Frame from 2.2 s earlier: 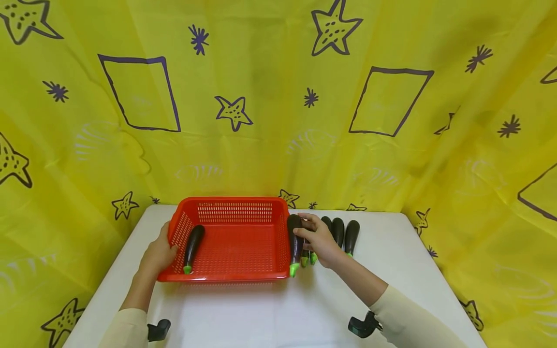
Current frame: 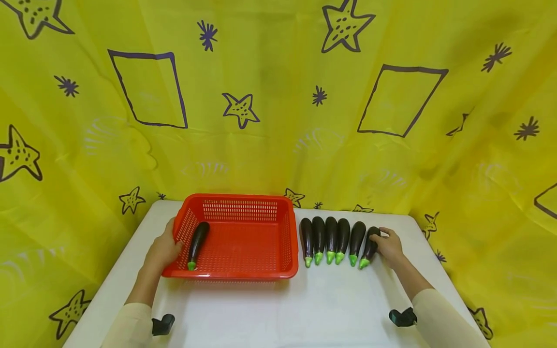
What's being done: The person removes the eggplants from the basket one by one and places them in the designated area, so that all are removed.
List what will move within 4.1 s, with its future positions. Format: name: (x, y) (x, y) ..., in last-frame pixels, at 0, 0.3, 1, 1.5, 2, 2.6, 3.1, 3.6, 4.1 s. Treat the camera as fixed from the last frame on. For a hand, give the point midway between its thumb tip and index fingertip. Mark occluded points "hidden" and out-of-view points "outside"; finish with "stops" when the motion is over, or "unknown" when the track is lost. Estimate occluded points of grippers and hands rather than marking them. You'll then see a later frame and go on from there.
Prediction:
right hand: (381, 233) (377, 230) (378, 227) (377, 220) (350, 217) (312, 217) (275, 220) (249, 228) (237, 224)

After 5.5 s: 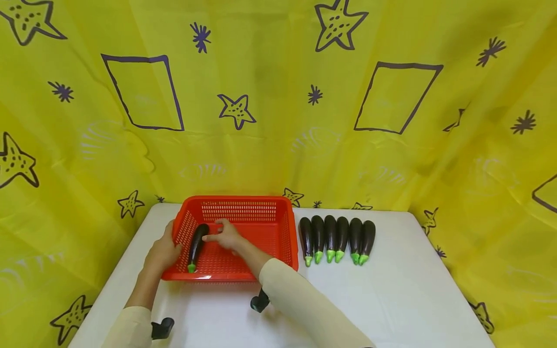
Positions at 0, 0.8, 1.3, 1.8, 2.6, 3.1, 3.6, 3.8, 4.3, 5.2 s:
dark purple eggplant with green stem: (197, 246) (197, 247) (196, 247) (200, 247) (200, 245) (204, 242) (216, 242) (221, 243) (235, 240) (258, 239)
right hand: (212, 230) (203, 237) (204, 234) (203, 236) (204, 233) (206, 226) (219, 228) (224, 228) (240, 224) (264, 220)

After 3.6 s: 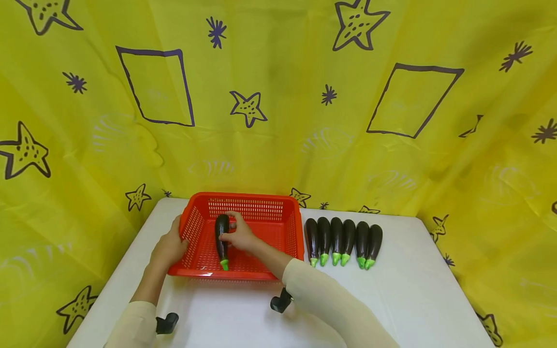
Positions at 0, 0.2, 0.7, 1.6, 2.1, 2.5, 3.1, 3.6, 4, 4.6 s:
dark purple eggplant with green stem: (222, 240) (227, 240) (242, 239) (266, 239) (284, 245) (306, 247) (338, 256) (374, 255) (392, 258) (387, 251)
right hand: (226, 226) (231, 226) (247, 223) (272, 219) (291, 225) (314, 229) (350, 240) (387, 242) (404, 245) (398, 240)

